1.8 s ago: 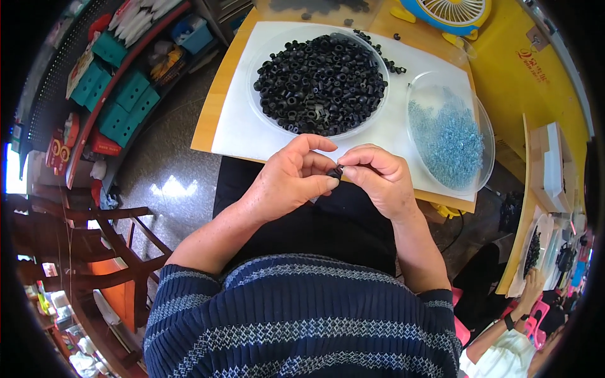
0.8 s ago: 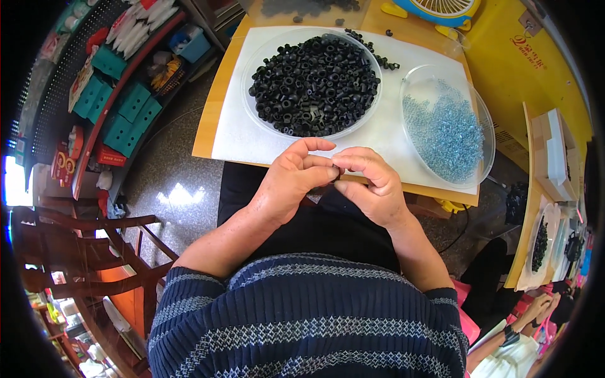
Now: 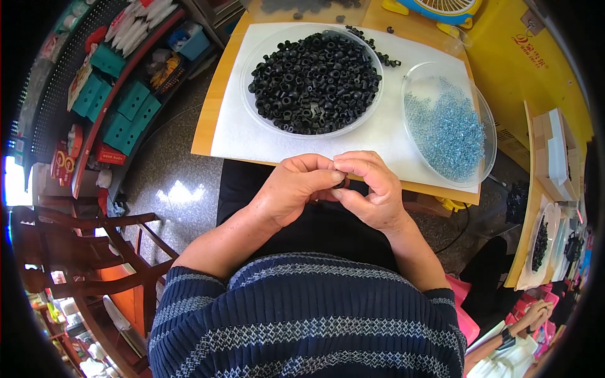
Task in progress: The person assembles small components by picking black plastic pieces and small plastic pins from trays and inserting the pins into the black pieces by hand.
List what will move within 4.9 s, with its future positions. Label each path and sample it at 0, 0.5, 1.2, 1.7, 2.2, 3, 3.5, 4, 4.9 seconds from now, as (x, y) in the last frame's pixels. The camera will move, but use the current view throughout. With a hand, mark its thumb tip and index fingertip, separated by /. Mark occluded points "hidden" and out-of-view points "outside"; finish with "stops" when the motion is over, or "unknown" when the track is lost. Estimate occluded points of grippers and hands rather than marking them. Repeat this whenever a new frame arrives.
black plastic piece: (341, 181) (348, 178) (349, 195) (352, 191) (348, 191) (351, 192) (349, 199) (352, 194) (348, 190)
left hand: (340, 168)/(343, 171) (347, 176)/(353, 177) (346, 200)/(352, 203) (353, 199)/(355, 202) (352, 198)/(355, 199) (349, 193)/(352, 200) (341, 186)/(354, 196) (345, 181)/(358, 191) (346, 189)/(350, 184)
right hand: (340, 189)/(343, 163) (342, 185)/(343, 157) (346, 201)/(348, 184) (343, 199)/(354, 184) (343, 205)/(349, 181) (347, 201)/(350, 179) (338, 210)/(342, 175) (342, 200)/(347, 172) (356, 180)/(354, 173)

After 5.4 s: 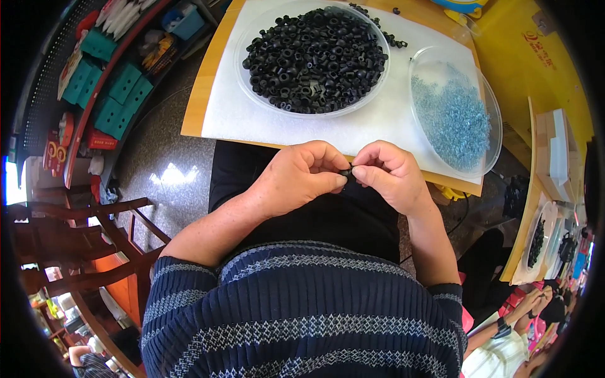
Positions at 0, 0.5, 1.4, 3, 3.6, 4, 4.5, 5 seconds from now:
left hand: (345, 178)/(344, 166) (345, 173)/(346, 156) (349, 164)/(342, 148) (351, 178)/(359, 180) (351, 164)/(361, 168) (299, 35)/(305, 49) (323, 60)/(322, 53) (306, 69)/(306, 67)
right hand: (358, 168)/(359, 164) (362, 165)/(361, 165) (354, 173)/(361, 152) (349, 178)/(354, 155) (349, 171)/(351, 149) (357, 188)/(359, 164) (421, 160)/(422, 150) (427, 97)/(426, 85)

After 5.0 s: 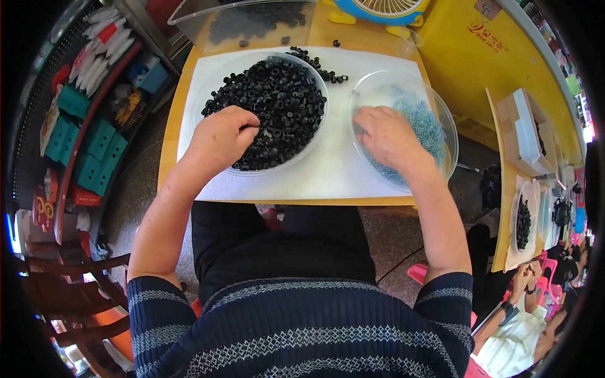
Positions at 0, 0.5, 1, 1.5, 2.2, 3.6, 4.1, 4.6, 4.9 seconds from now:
black plastic piece: hidden hidden hidden hidden (267, 138) (256, 225) (251, 210) (274, 211) (279, 216)
left hand: (253, 129)/(254, 125) (260, 144)/(263, 138) (253, 136)/(254, 133) (279, 108)/(284, 96) (260, 131)/(269, 123) (253, 224)/(258, 215) (249, 207)/(254, 200) (273, 212)/(273, 191) (280, 218)/(279, 195)
right hand: (373, 127)/(371, 114) (391, 113)/(389, 105) (375, 106)/(374, 102) (382, 114)/(380, 105) (316, 144)/(313, 136) (298, 132)/(298, 131) (292, 126)/(287, 121) (289, 207)/(284, 196) (291, 213)/(286, 205)

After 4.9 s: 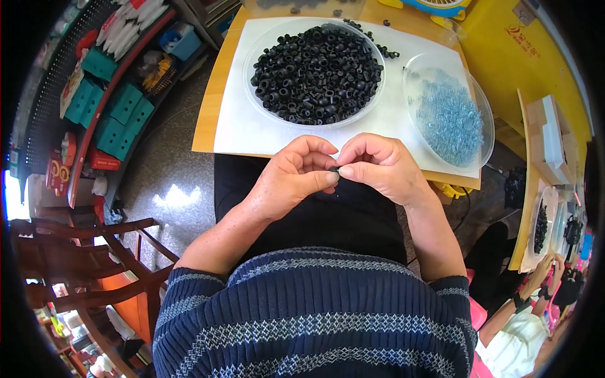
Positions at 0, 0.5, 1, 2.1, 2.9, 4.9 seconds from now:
black plastic piece: (335, 170) (340, 171) (341, 177) (344, 164) (347, 185) hidden
left hand: (337, 172)/(336, 149) (340, 173)/(337, 154) (342, 179)/(342, 157) (341, 165)/(336, 144) (346, 183)/(353, 181) outside
right hand: (349, 168)/(344, 160) (356, 168)/(349, 160) (356, 167)/(355, 166) (343, 186)/(351, 145) (339, 187)/(341, 163) (392, 178)/(393, 170)

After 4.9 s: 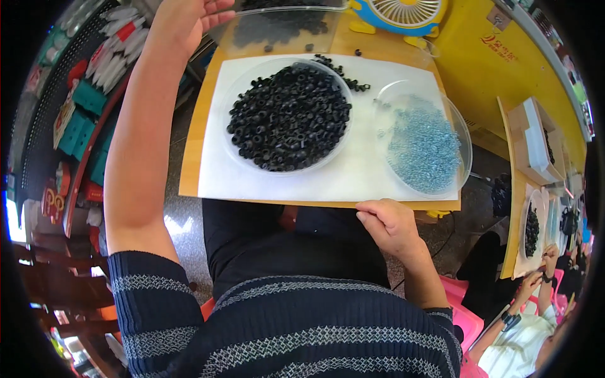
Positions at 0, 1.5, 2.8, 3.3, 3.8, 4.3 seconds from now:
black plastic piece: hidden hidden (344, 149) (291, 128) (305, 162) (292, 182)
small translucent blue pin: hidden hidden hidden (330, 118) (311, 157) hidden
left hand: outside (306, 105)/(305, 102) (342, 150)/(343, 133) (294, 131)/(293, 115) (303, 163)/(302, 138) (290, 185)/(294, 165)
right hand: (365, 214)/(366, 207) (412, 134)/(408, 132) (411, 124)/(408, 118) (340, 117)/(341, 114) (322, 154)/(320, 148) (321, 190)/(315, 176)

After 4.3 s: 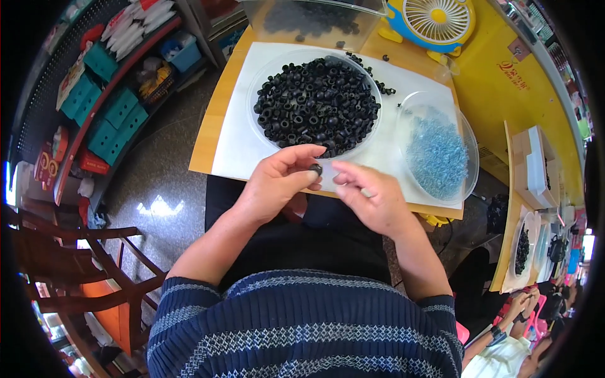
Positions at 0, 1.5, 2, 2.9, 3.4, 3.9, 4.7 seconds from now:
black plastic piece: (316, 170) (318, 180) (325, 188) (328, 186) (331, 182) (339, 188) hidden
left hand: (315, 173)/(320, 154) (320, 184)/(316, 150) (326, 194)/(325, 156) (329, 184)/(325, 156) (331, 181)/(325, 158) (336, 191)/(335, 184) outside
right hand: (346, 181)/(341, 166) (329, 167)/(327, 170) (334, 170)/(335, 174) (333, 173)/(338, 172) (330, 192)/(343, 172) (342, 192)/(354, 185) (413, 164)/(415, 156)

